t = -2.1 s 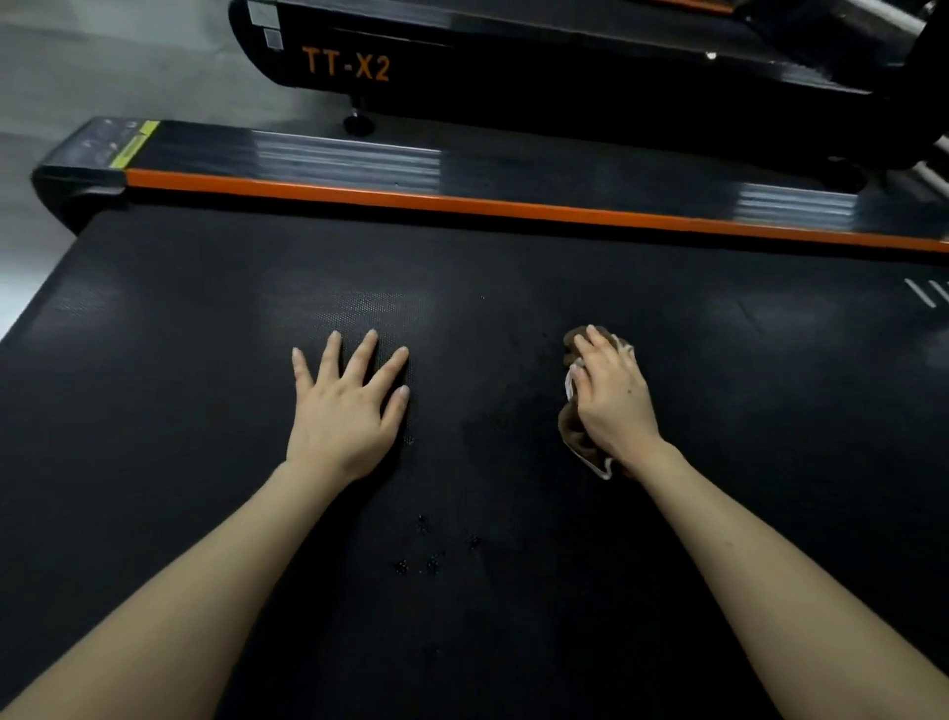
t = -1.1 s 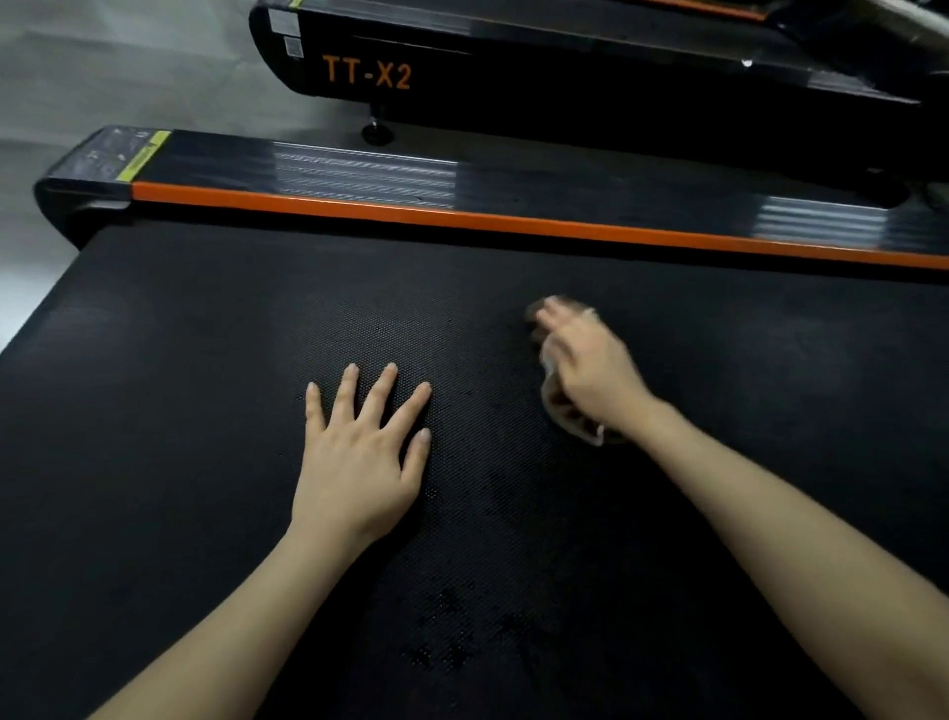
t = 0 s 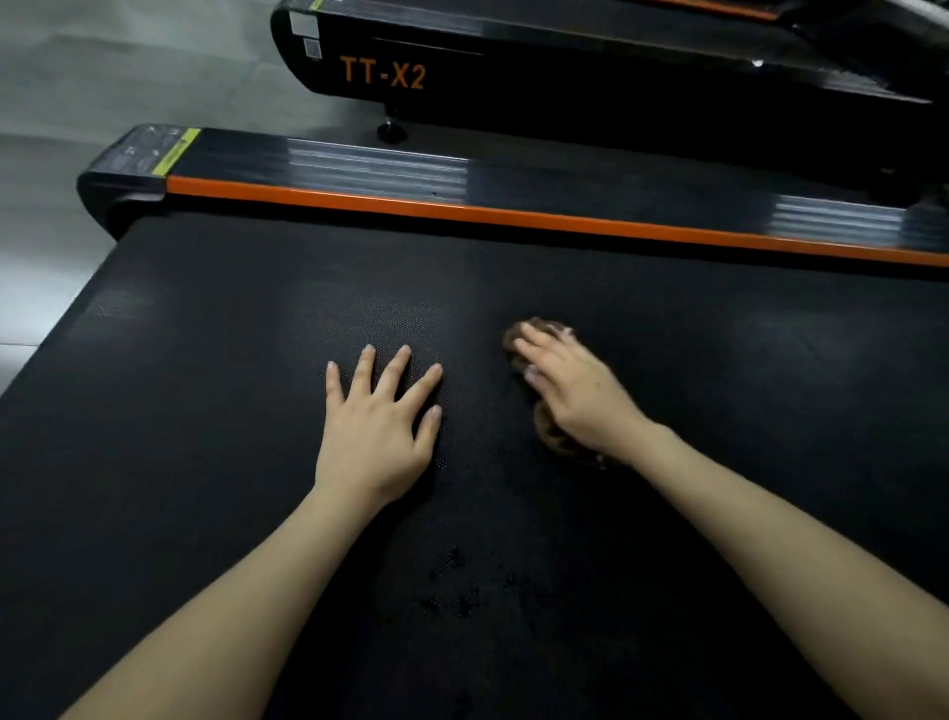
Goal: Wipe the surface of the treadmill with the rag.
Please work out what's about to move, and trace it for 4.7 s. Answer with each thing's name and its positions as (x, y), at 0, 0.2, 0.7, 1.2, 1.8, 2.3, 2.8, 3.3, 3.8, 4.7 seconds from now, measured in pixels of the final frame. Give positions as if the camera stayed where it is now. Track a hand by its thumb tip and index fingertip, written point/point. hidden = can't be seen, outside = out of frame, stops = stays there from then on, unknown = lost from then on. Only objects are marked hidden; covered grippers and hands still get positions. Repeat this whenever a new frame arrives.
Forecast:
brown rag with white trim: (550, 390) (604, 386) (638, 564) (580, 671) (475, 676) (384, 656) (406, 548) (492, 459) (415, 403) (516, 302)
left hand: (437, 405)/(434, 365) (439, 407)/(435, 364) (337, 518)/(339, 461) (282, 583)/(291, 508) (280, 580)/(292, 506) (280, 584)/(294, 511) (280, 576)/(295, 510) (296, 414)/(299, 380) (311, 395)/(315, 351) (313, 397)/(317, 359)
right hand: (532, 367)/(522, 336) (590, 357)/(592, 333) (628, 520)/(623, 478) (573, 642)/(555, 580) (464, 719)/(445, 637) (352, 716)/(340, 632) (387, 547)/(384, 496) (472, 426)/(467, 388) (398, 383)/(395, 359) (510, 265)/(513, 269)

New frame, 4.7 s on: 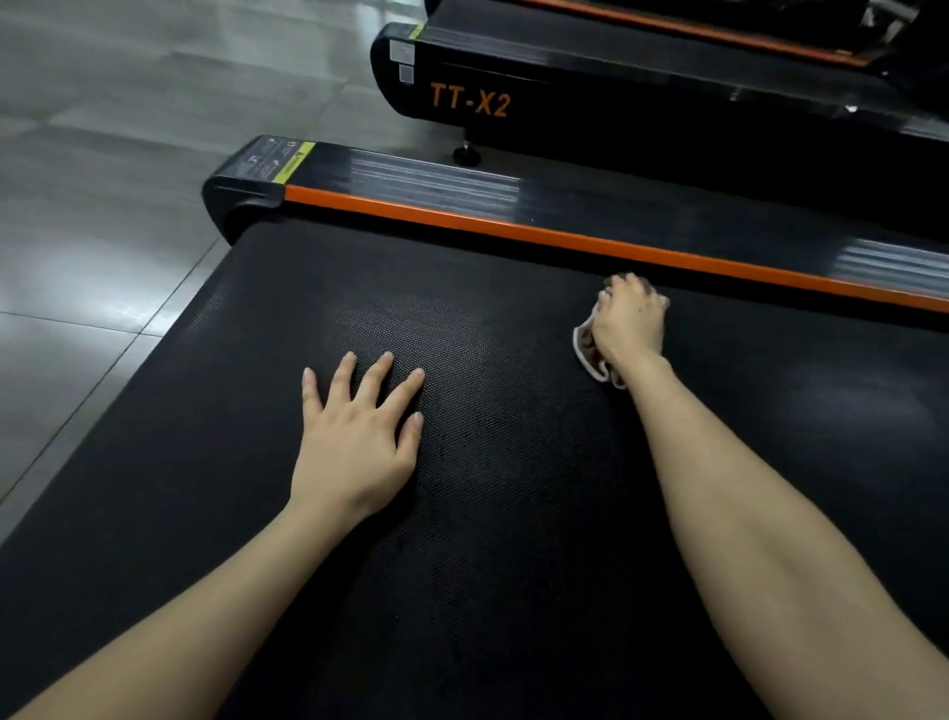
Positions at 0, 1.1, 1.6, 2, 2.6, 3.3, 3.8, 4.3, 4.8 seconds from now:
brown rag with white trim: (609, 333) (608, 380) (624, 640) (491, 698) (439, 636) (403, 631) (410, 495) (482, 434) (520, 439)
left hand: (421, 411)/(418, 373) (418, 407)/(416, 366) (357, 504)/(363, 447) (270, 598)/(294, 512) (277, 583)/(287, 508) (253, 557)/(263, 503) (264, 433)/(278, 383) (273, 413)/(294, 369) (274, 400)/(298, 366)
right hand: (608, 294)/(608, 299) (597, 349)/(593, 323) (615, 634)/(587, 580) (458, 713)/(456, 622) (392, 609)/(405, 529) (385, 637)/(369, 578) (378, 467)/(385, 428) (459, 392)/(472, 362) (499, 402)/(505, 371)

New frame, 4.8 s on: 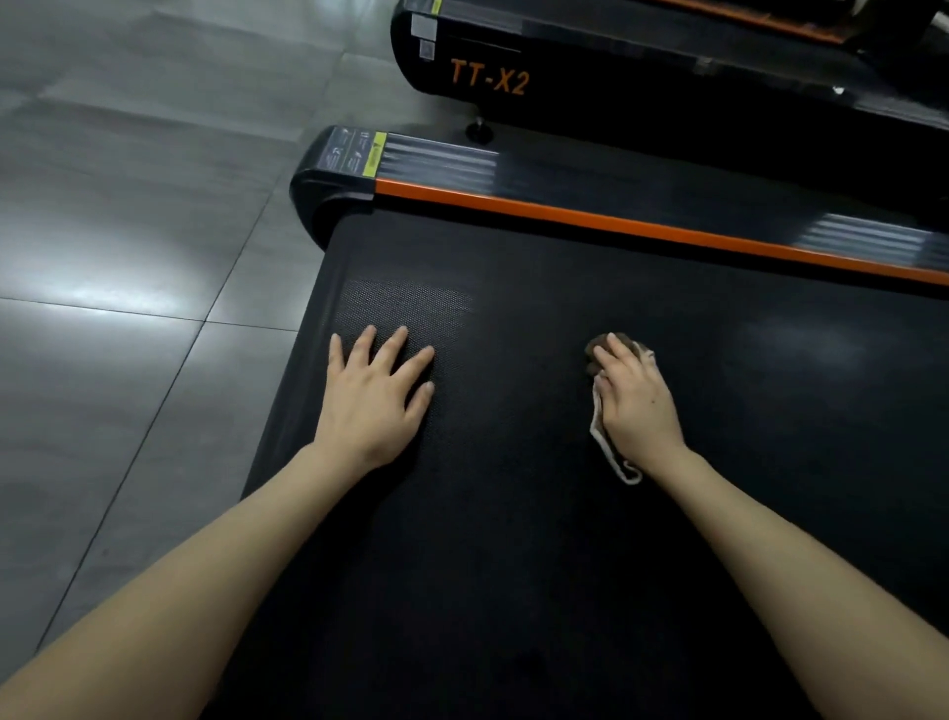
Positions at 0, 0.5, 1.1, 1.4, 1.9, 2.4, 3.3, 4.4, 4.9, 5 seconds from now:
brown rag with white trim: (617, 404) (584, 337) (553, 313) (523, 338) (492, 312) (474, 266) (574, 405) (489, 435) (476, 429) (474, 412)
left hand: (434, 380)/(427, 350) (431, 340)/(424, 310) (432, 339)/(425, 314) (433, 341)/(427, 313) (432, 338)/(428, 310) (432, 337)/(428, 310) (399, 385)/(393, 358) (307, 482)/(283, 428) stops
right hand: (599, 374)/(596, 348) (575, 301)/(577, 289) (534, 281)/(542, 267) (499, 325)/(494, 299) (470, 285)/(466, 264) (460, 235)/(462, 234) (566, 373)/(562, 350) (472, 394)/(475, 368) (456, 405)/(449, 380) (457, 380)/(455, 354)

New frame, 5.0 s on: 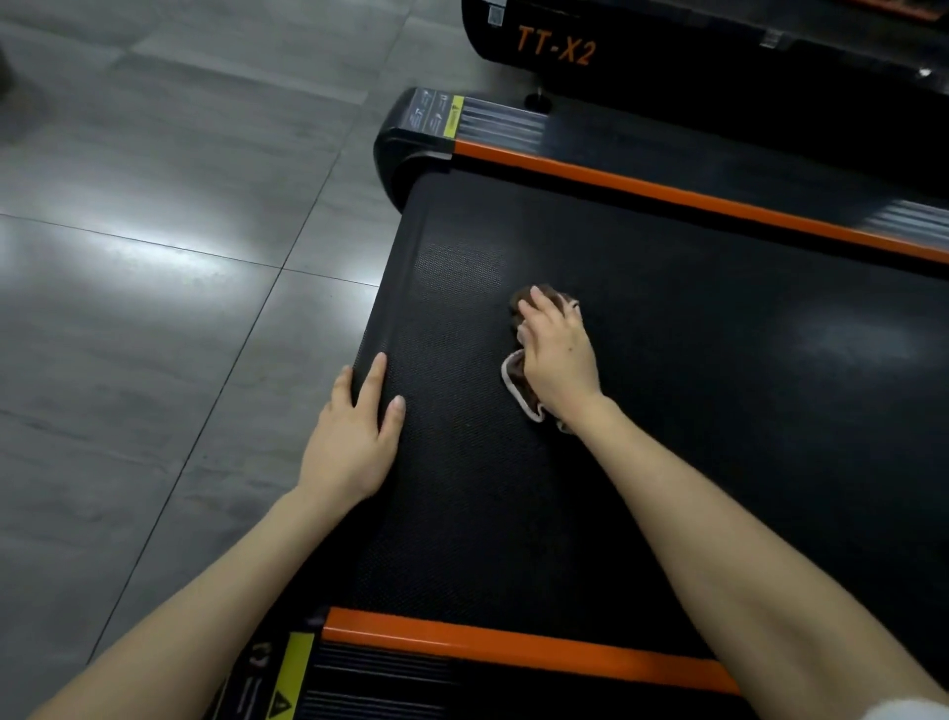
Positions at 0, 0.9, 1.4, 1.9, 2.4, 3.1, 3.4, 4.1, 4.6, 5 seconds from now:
brown rag with white trim: (538, 356) (480, 343) (488, 216) (451, 247) (512, 322) (458, 359) (375, 505) (401, 363) (430, 267) (371, 457)
left hand: (399, 393)/(379, 348) (421, 292)/(400, 259) (419, 289)/(400, 255) (416, 288)/(399, 256) (401, 303)/(384, 285) (299, 401)/(348, 411) (284, 402)/(345, 413) (329, 397)/(341, 394) (372, 396)/(363, 369) (296, 374)/(319, 427)
right hand: (526, 326)/(524, 303) (461, 334)/(446, 315) (481, 183)/(479, 184) (433, 220)/(426, 201) (499, 290)/(496, 268) (439, 326)/(436, 305) (370, 561)/(344, 528) (371, 354)/(370, 352) (402, 235)/(399, 235) (346, 466)/(335, 455)

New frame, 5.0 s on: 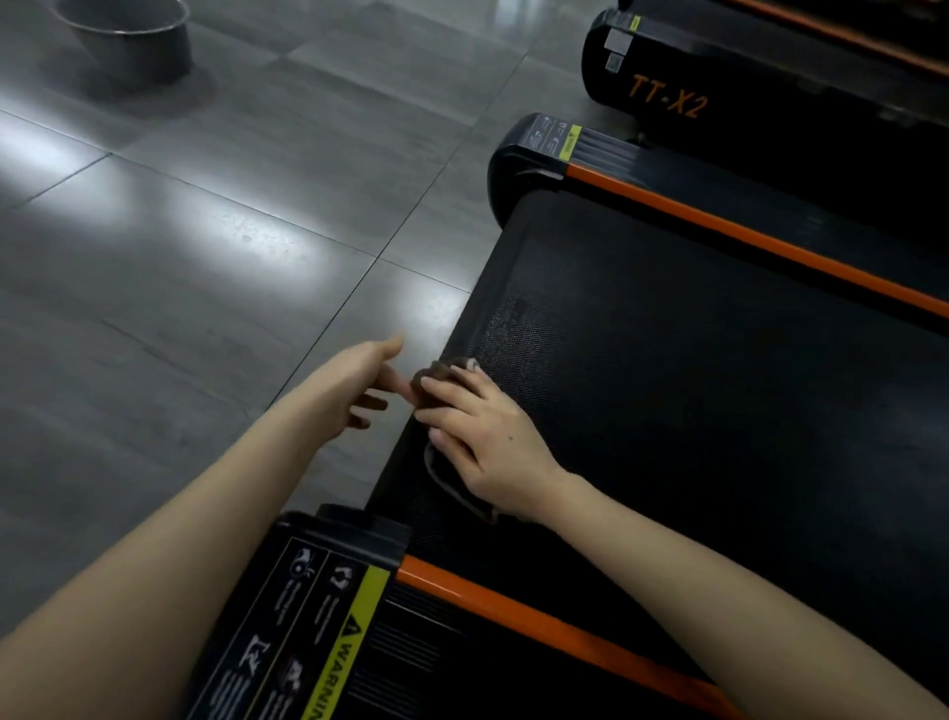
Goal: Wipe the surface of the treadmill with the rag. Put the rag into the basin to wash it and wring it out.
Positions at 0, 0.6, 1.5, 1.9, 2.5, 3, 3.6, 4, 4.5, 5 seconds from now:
brown rag with white trim: (455, 430) (634, 527) (478, 390) (384, 369) outside outside outside outside (120, 26) (124, 47)
left hand: (400, 341)/(413, 393) (540, 402)/(531, 365) (431, 322)/(446, 315) (233, 299)/(253, 289) outside outside outside outside (94, 13)/(106, 14) (115, 24)/(120, 30)
right hand: (434, 432)/(421, 423) (614, 538)/(594, 499) (455, 372)/(454, 336) (372, 337)/(381, 299) outside outside outside outside (133, 30)/(135, 29) (160, 56)/(132, 38)

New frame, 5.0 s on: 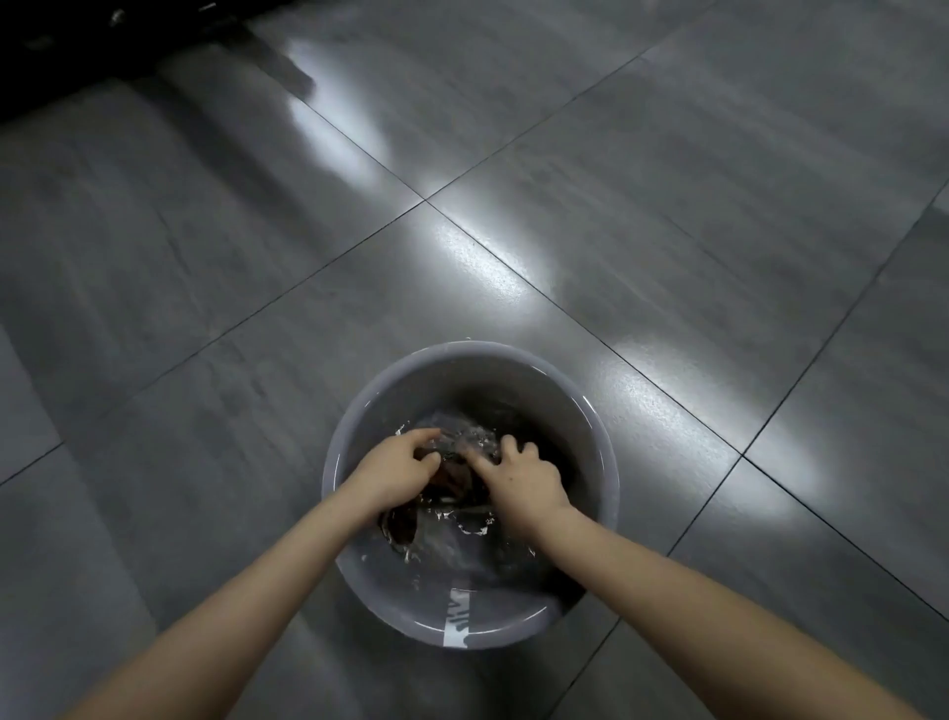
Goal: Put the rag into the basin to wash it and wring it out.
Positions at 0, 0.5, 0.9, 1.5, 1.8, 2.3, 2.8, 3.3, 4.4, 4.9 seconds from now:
brown rag with white trim: (442, 484) (471, 503) (467, 499) (444, 525) (452, 524) (471, 471) (472, 490) (472, 489) (461, 475) (459, 486)
left hand: (439, 450)/(443, 424) (465, 400)/(503, 448) (449, 435)/(475, 449) (420, 423)/(416, 419) (441, 429)/(444, 443) (448, 425)/(464, 433) (496, 421)/(497, 413) (455, 421)/(468, 454) (455, 409)/(481, 438) (469, 456)/(472, 448)
right hand: (499, 487)/(459, 432) (447, 450)/(463, 482) (471, 444)/(471, 474) (491, 498)/(461, 445) (482, 492)/(469, 485) (503, 422)/(476, 441) (491, 420)/(449, 439) (504, 447)/(467, 475) (496, 431)/(447, 447) (483, 452)/(455, 484)

